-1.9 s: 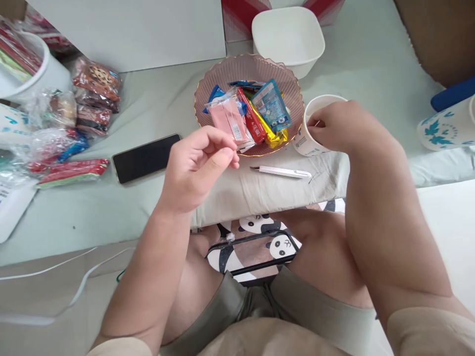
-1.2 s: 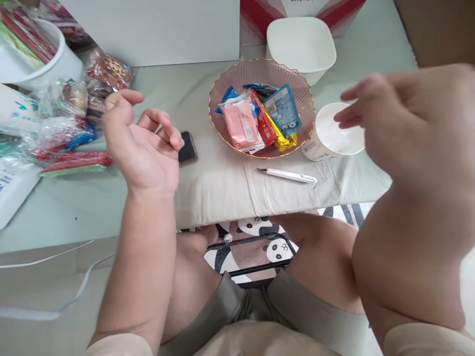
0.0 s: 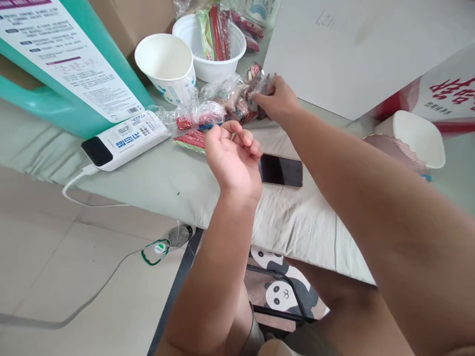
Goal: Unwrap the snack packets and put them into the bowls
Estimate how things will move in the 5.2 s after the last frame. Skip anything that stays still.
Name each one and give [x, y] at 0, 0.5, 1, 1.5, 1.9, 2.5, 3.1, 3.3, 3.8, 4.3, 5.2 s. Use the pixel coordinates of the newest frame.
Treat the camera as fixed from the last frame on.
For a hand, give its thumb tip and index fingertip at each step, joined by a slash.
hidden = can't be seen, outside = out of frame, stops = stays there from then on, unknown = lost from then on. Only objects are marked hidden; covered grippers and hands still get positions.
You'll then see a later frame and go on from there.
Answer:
white utility knife: hidden hidden [392, 240] [386, 246] [412, 236] [359, 216] [342, 223] [360, 234] stops
brown cookie snack packets: [263, 91] [362, 169] [382, 174] [392, 182] [388, 186] [364, 179] [347, 168] [372, 194] [385, 228] [385, 221] [428, 224]
clear plastic wrap: [263, 91] [364, 165] [385, 175] [394, 182] [389, 186] [365, 177] [350, 168] [371, 193] [397, 230] [413, 202] [469, 191]
left hand: [212, 121]/[234, 131] [376, 162]/[349, 155] [373, 177]/[349, 155] [376, 186]/[362, 149] [382, 203]/[366, 161] [365, 198]/[354, 158] [338, 174]/[334, 133] [368, 204]/[365, 157] [385, 249]/[379, 207] [394, 212]/[361, 187] unknown
right hand: [252, 97]/[268, 95] [350, 183]/[369, 175] [399, 239]/[393, 238] [384, 253]/[387, 257] [412, 230]/[380, 247] [351, 222]/[343, 239] [345, 227]/[343, 223] [367, 242]/[390, 228] [446, 237]/[422, 238] [461, 238]/[472, 222] [396, 270]/[396, 274]

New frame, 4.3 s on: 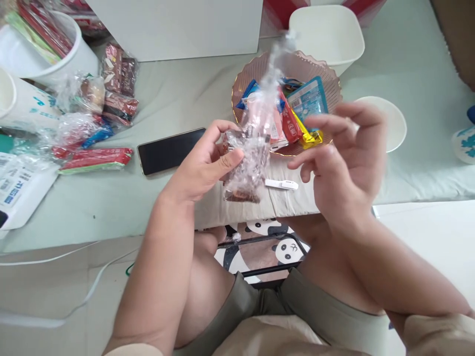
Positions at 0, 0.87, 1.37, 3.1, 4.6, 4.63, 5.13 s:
brown cookie snack packets: [245, 166] [269, 153] [288, 142] [286, 147] [314, 105] stops
clear plastic wrap: [256, 133] [278, 96] [298, 61] [72, 170] [167, 164] [167, 162] [142, 118]
right hand: [300, 152]/[316, 125] [258, 214]/[263, 216] [248, 170]/[268, 139] [285, 148]/[283, 106] [284, 110]/[290, 127] [290, 106]/[295, 122] [297, 158]/[304, 163]

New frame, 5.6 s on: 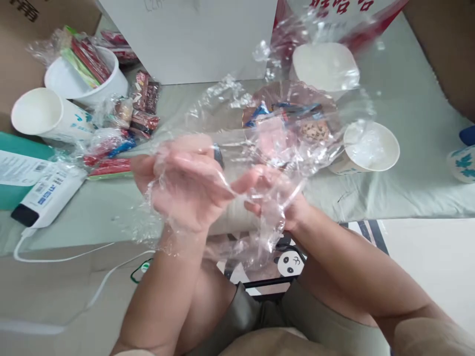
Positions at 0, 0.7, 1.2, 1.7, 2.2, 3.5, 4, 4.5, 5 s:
clear plastic wrap: [249, 158] [283, 164] [282, 165] [270, 181] [260, 215] [310, 133] [308, 181] [293, 173] [287, 160]
left hand: [145, 135]/[186, 162] [210, 152]/[200, 132] [210, 139]/[205, 143] [221, 123]/[187, 128] [274, 179]/[256, 180] [282, 167]/[239, 99] [278, 143]/[280, 123] [274, 156]/[258, 144] [271, 163]/[262, 160]
right hand: [261, 169]/[252, 179] [382, 160]/[403, 152] [342, 162]/[374, 128] [343, 167]/[373, 153] [277, 226]/[282, 177] [327, 184]/[342, 163] [352, 170]/[342, 183] [298, 180]/[303, 183] [291, 178]/[301, 181]

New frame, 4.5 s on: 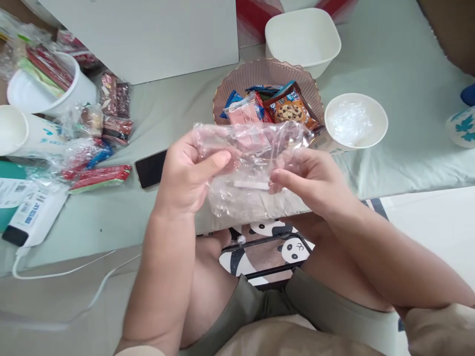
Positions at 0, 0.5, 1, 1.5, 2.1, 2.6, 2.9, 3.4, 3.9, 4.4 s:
clear plastic wrap: [252, 166] [249, 150] [251, 174] [256, 191] [275, 175] [370, 122] [358, 118] [340, 126] [336, 132] [355, 129]
left hand: [235, 149]/[223, 137] [238, 157]/[231, 154] [193, 146]/[211, 164] [228, 190]/[233, 179] [284, 192]/[283, 169] [308, 170]/[299, 150] [331, 169]/[329, 167] [332, 161]/[329, 167] [258, 137]/[258, 159] [29, 141]/[72, 181]
right hand: [264, 172]/[276, 174] [260, 170]/[275, 172] [295, 157]/[291, 174] [260, 203]/[281, 201] [280, 181]/[283, 189] [384, 118]/[380, 105] [372, 119]/[371, 105] [324, 141]/[328, 149] [312, 145]/[327, 142] [238, 182]/[236, 178]

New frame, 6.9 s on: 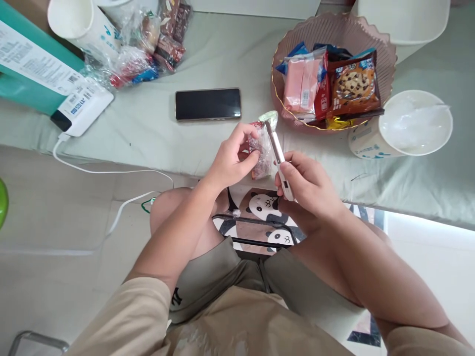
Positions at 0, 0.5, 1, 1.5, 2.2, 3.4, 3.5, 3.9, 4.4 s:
white utility knife: [280, 163] [276, 165] [270, 177] [302, 150] hidden [305, 153] stops
red and green snack sticks: [261, 146] [264, 140] [249, 123] [246, 127] [274, 163] [269, 184] [267, 180] [263, 149] [256, 149]
clear plastic wrap: [261, 146] [265, 141] [250, 121] [248, 126] [277, 164] [283, 176] [282, 163] [258, 121] [247, 132]
left hand: [260, 160]/[257, 140] [261, 150]/[256, 135] [245, 127]/[236, 114] [242, 127]/[228, 110] [270, 180]/[274, 144] [249, 195]/[272, 175] [252, 190]/[271, 166] [265, 156]/[265, 135] [259, 141]/[249, 135]
right hand: [274, 161]/[277, 171] [268, 164]/[274, 190] [263, 182]/[273, 203] [302, 158]/[308, 162] [282, 173]/[279, 160] [329, 146]/[323, 138] [339, 145]/[330, 136] [282, 175]/[272, 178] [272, 182]/[275, 181]

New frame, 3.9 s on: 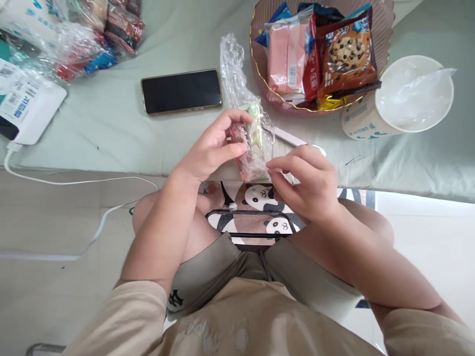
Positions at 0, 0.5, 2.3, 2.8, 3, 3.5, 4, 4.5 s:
red and green snack sticks: [250, 140] [242, 141] [250, 166] [276, 149] [366, 2] [322, 41] stops
clear plastic wrap: [243, 109] [231, 121] hidden [150, 129] [176, 127] [193, 180] [255, 137] [262, 135]
left hand: [252, 149]/[250, 124] [241, 132]/[232, 125] unknown
right hand: [272, 168]/[262, 172] [262, 177]/[265, 176] [254, 170]/[232, 152] [268, 170]/[266, 138] [325, 76]/outside [241, 180]/[241, 135] [314, 110]/[310, 127] [331, 105]/[335, 111]

